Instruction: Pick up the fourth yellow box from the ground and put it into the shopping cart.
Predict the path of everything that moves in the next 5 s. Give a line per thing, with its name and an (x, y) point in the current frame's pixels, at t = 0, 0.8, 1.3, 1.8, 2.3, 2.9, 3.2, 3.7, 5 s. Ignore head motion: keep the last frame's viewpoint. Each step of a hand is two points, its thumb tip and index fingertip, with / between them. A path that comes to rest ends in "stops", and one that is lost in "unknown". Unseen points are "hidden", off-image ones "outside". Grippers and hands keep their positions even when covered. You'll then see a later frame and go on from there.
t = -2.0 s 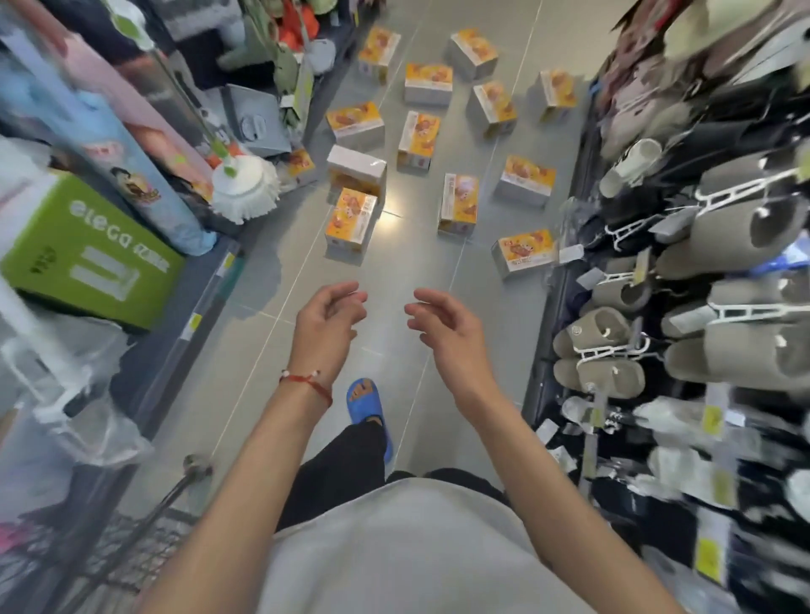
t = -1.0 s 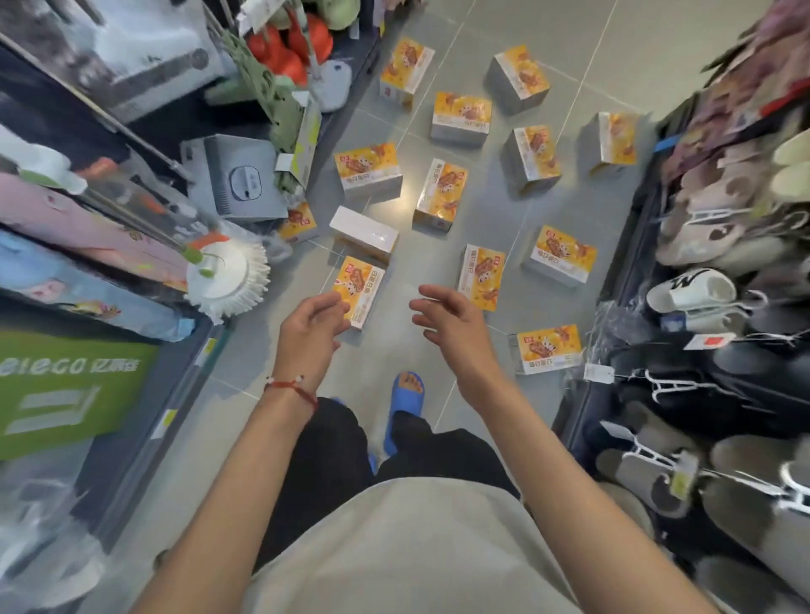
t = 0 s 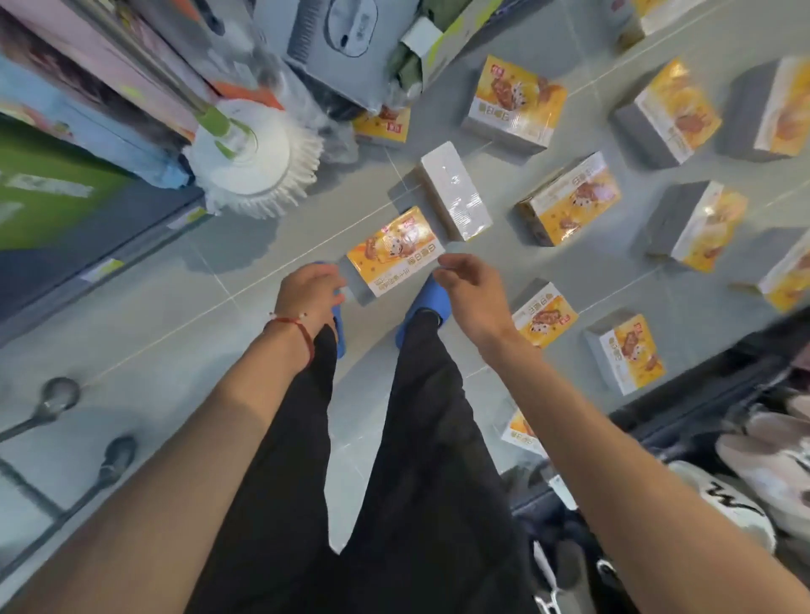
yellow and white snack box: (395, 252) (393, 252) (400, 258) (399, 272) (365, 309) (255, 358) (196, 399) (101, 560) outside
left hand: (342, 280)/(341, 270) (361, 257)/(359, 266) (356, 241)/(364, 251) (351, 265)/(349, 265) (296, 315)/(285, 303) (121, 491)/(66, 477) (54, 610)/outside outside outside
right hand: (444, 273)/(440, 263) (422, 237)/(429, 228) (404, 213)/(412, 222) (406, 235)/(425, 233) (380, 300)/(390, 261) (245, 410)/(215, 303) (161, 489)/(89, 329) outside outside

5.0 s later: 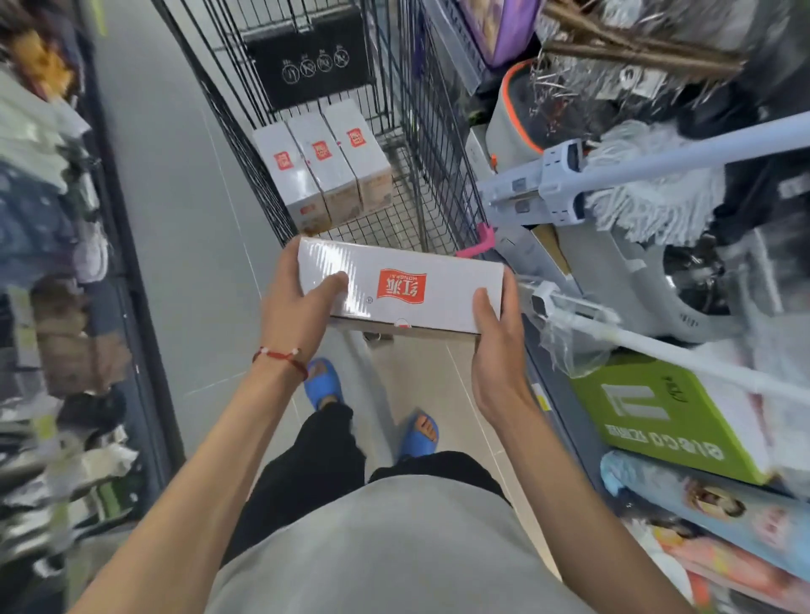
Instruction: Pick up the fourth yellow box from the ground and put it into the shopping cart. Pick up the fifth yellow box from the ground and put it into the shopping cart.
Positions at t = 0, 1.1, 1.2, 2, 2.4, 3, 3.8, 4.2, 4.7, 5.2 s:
yellow and white snack box: (400, 289) (371, 201) (369, 194) (397, 137) (408, 150) (394, 167) (394, 163) (400, 158) stops
left hand: (338, 276)/(319, 244) (300, 112)/(308, 73) (298, 105)/(309, 68) (358, 43)/(377, 23) (376, 71)/(389, 58) (376, 106)/(380, 96) (362, 106)/(365, 105) (349, 123)/(353, 102) (288, 173)/(315, 158) (175, 365)/(221, 362)
right hand: (475, 290)/(489, 260) (362, 218)/(401, 215) (356, 208)/(399, 205) (380, 110)/(411, 114) (398, 129)/(422, 133) (396, 150)/(419, 156) (390, 152)/(409, 157) (364, 165)/(375, 167) (287, 222)/(300, 219) (135, 431)/(166, 435)

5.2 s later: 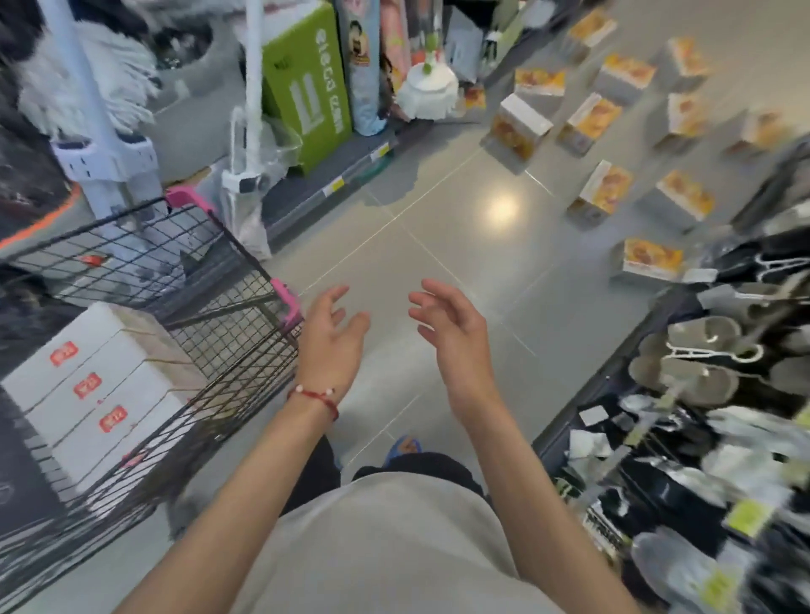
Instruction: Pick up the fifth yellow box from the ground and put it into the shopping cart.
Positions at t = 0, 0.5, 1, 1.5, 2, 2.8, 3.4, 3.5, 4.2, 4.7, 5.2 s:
yellow and white snack box: (601, 192) (601, 192) (601, 192) (601, 192) (601, 192) (601, 192) (601, 192) (603, 196) (609, 180) (669, 136) (774, 42)
left hand: (364, 312)/(350, 283) (534, 227)/(536, 209) (616, 96)/(626, 87) (717, 28)/(726, 23) (762, 3)/(762, 9) (673, 97)/(670, 105) (636, 163)/(627, 160) (634, 171)/(625, 166) (648, 155)/(628, 157) (705, 91)/(680, 100) outside
right hand: (424, 308)/(419, 286) (589, 246)/(591, 225) (677, 115)/(679, 104) (770, 48)/(775, 39) (807, 12)/(802, 16) (705, 114)/(706, 116) (632, 201)/(618, 201) (625, 210)/(606, 213) (646, 197)/(626, 197) (724, 144)/(715, 153) outside

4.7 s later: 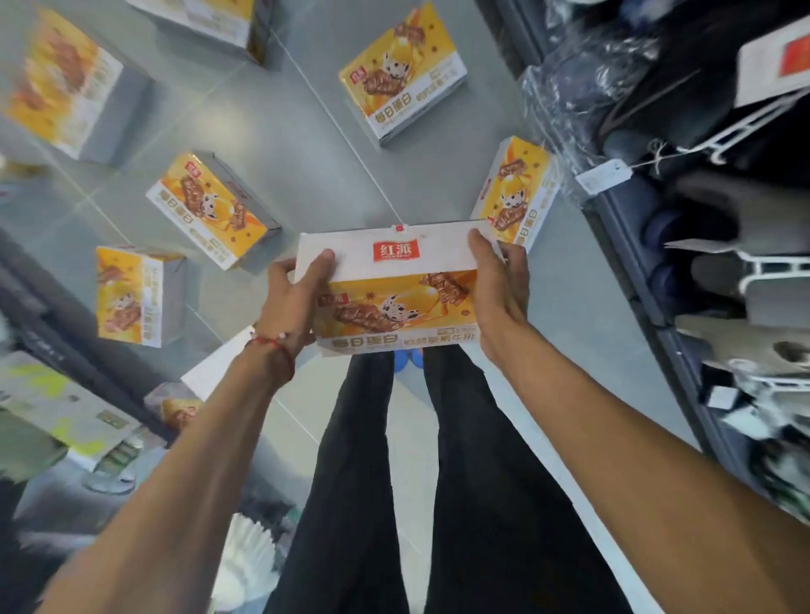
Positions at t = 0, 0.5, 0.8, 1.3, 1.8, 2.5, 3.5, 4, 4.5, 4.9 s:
yellow and white snack box: (396, 289) (367, 304) (410, 331) (528, 365) outside outside outside outside outside outside
left hand: (329, 251)/(310, 254) (126, 359)/(121, 309) unknown
right hand: (480, 231)/(485, 242) (589, 251)/(611, 238) outside outside outside outside outside outside outside outside

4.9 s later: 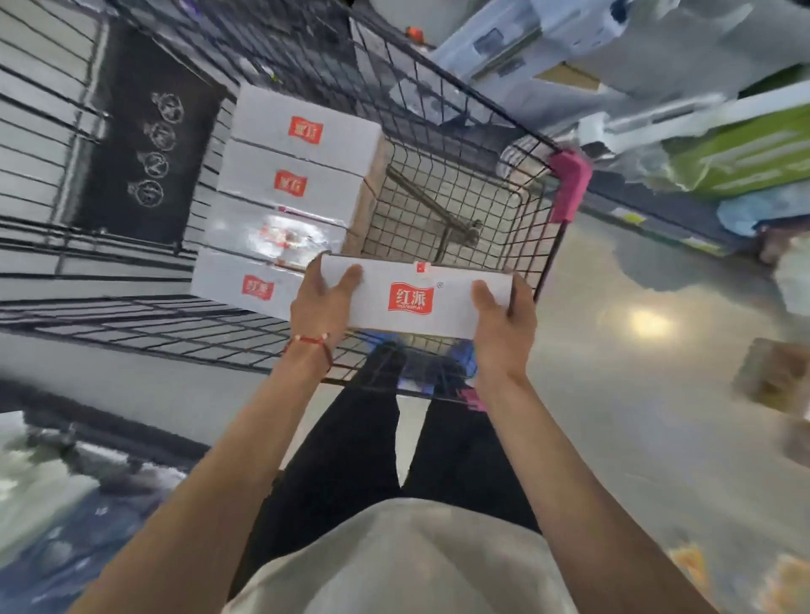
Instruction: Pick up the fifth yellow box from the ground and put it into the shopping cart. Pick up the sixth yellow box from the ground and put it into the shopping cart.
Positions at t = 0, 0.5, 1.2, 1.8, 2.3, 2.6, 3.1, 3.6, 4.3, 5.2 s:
yellow and white snack box: (413, 297) (410, 326) (405, 333) (407, 336) (429, 356) stops
left hand: (355, 265)/(336, 254) (375, 291)/(351, 286) (364, 329)/(359, 293) (375, 317)/(370, 293) (598, 372)/(612, 353) outside outside outside outside outside
right hand: (479, 287)/(499, 275) (452, 330)/(485, 317) (449, 342)/(475, 321) (459, 344)/(473, 328) (675, 465)/(685, 447) outside outside outside outside outside

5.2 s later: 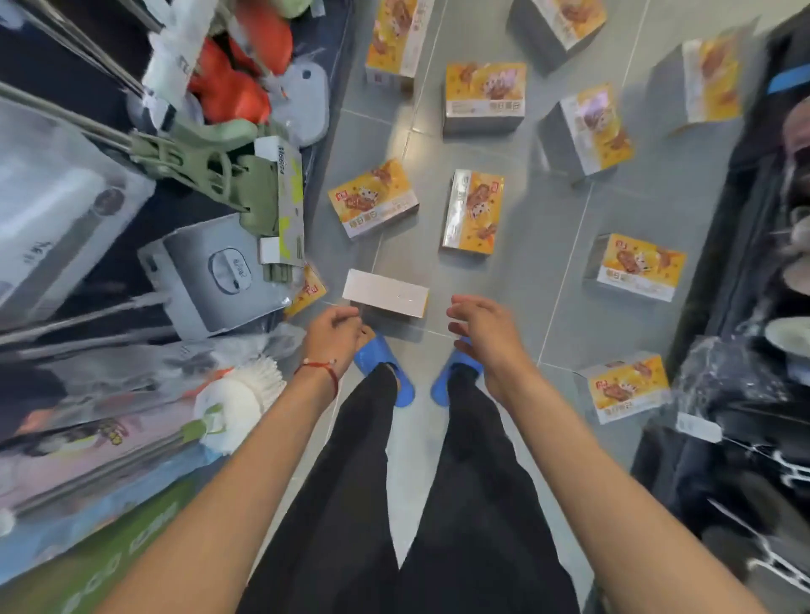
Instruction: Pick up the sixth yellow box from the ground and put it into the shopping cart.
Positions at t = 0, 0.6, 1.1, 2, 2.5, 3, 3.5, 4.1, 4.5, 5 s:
yellow and white snack box: (386, 295) (386, 295) (390, 300) (381, 337) (385, 399) outside outside outside outside outside
left hand: (355, 324)/(360, 314) (363, 274)/(346, 283) (363, 270)/(362, 281) (317, 337)/(319, 325) (331, 508)/(293, 460) outside outside outside outside outside
right hand: (453, 309)/(444, 301) (434, 291)/(433, 300) (421, 289)/(413, 295) (438, 325)/(430, 327) (492, 417)/(450, 368) outside/(409, 565) outside outside outside outside

